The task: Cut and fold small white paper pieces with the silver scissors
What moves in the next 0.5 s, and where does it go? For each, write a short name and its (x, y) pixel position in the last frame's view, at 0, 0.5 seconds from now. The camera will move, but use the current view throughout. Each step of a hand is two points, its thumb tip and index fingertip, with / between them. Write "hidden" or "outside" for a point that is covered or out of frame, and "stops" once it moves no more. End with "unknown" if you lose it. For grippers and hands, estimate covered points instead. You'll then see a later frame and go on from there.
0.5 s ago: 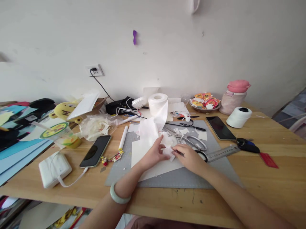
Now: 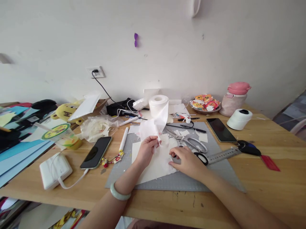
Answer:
small white paper piece: (162, 141) (173, 146)
thin dark metal craft tool: (175, 157) (182, 150)
left hand: (159, 140)/(158, 138) (167, 146)/(171, 146)
right hand: (171, 162)/(170, 156) (175, 148)/(175, 152)

